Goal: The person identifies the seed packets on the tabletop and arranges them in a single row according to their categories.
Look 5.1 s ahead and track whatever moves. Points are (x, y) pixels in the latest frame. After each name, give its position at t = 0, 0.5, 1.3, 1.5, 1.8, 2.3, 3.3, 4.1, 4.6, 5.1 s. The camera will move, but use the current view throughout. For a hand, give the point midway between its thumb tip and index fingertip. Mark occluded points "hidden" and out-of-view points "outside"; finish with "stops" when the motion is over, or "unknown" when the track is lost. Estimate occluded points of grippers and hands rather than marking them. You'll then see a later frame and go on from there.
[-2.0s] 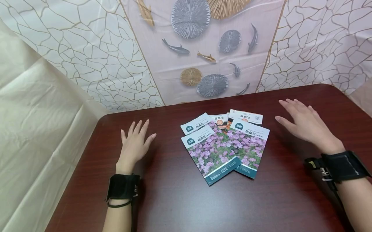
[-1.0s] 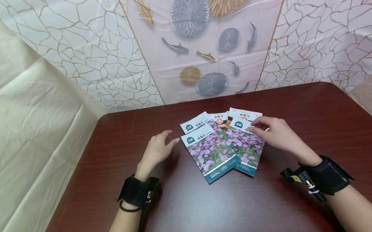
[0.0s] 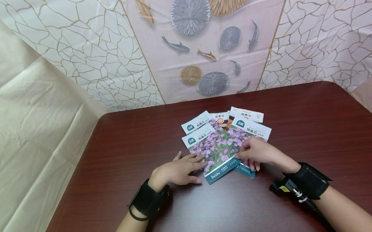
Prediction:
purple flower seed packet: (211, 152) (211, 151) (210, 136) (209, 135) (210, 133) (208, 132) (172, 118) (143, 127) (135, 137) (128, 141)
left hand: (208, 171) (209, 170) (197, 153) (198, 149) (198, 146) (196, 143) (159, 126) (131, 129) (120, 138) (114, 145)
right hand: (242, 159) (238, 158) (241, 147) (241, 146) (240, 148) (236, 154) (242, 138) (249, 132) stops

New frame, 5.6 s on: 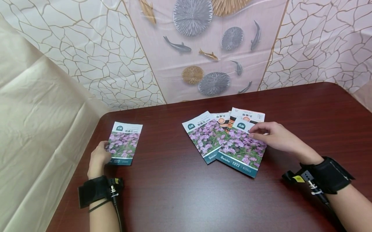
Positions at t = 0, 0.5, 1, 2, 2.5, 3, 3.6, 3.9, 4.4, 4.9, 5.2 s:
purple flower seed packet: (243, 148) (243, 148) (243, 148) (243, 148) (243, 148) (244, 148) (244, 148) (243, 148) (243, 149) (236, 150) (233, 150)
left hand: (112, 148) (113, 149) (114, 145) (166, 134) (191, 142) (207, 154) (208, 155) (208, 156) (208, 154) (209, 153) (211, 152)
right hand: (252, 134) (252, 135) (254, 132) (268, 126) (272, 130) (270, 134) (271, 134) (272, 131) (270, 127) (264, 128) (263, 129)

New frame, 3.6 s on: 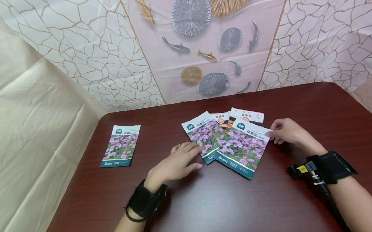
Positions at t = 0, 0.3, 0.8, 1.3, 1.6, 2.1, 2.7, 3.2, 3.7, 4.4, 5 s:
purple flower seed packet: (242, 148) (242, 148) (242, 149) (234, 149) (231, 150) (229, 150) (226, 148) (222, 145) (206, 137) (180, 131) (160, 131)
left hand: (207, 155) (207, 156) (207, 154) (208, 153) (210, 152) (210, 153) (209, 154) (206, 152) (194, 145) (169, 138) (151, 137)
right hand: (271, 134) (271, 131) (269, 127) (263, 128) (262, 128) (260, 130) (257, 130) (254, 127) (253, 127) (243, 137) (235, 149)

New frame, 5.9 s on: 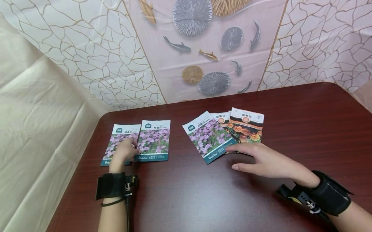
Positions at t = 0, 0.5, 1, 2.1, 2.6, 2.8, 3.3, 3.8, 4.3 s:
left hand: (144, 149) (144, 149) (157, 144) (161, 146) (170, 144) (176, 145) (192, 150) (205, 159) (209, 165)
right hand: (232, 158) (229, 161) (228, 165) (227, 168) (227, 166) (228, 164) (232, 149) (236, 141) (240, 137)

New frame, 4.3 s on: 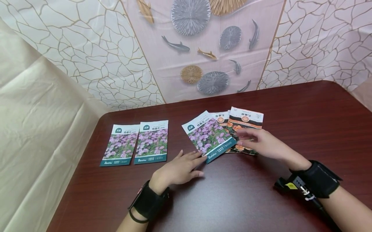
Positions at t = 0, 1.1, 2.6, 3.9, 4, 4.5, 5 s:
purple flower seed packet: (209, 136) (209, 136) (209, 135) (204, 121) (204, 121) (201, 121) (196, 121)
right hand: (240, 137) (237, 134) (235, 140) (232, 135) (231, 137) (228, 142) (226, 139)

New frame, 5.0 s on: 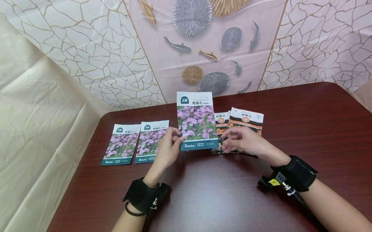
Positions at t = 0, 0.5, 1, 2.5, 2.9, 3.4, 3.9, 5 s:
purple flower seed packet: (197, 121) (188, 127) (186, 134) stops
left hand: (186, 135) (179, 136) (176, 142) (181, 149) (192, 150) (195, 154) (194, 155) (199, 155)
right hand: (226, 140) (227, 139) (226, 143) (226, 146) (226, 147) (218, 154) (216, 167) (220, 162)

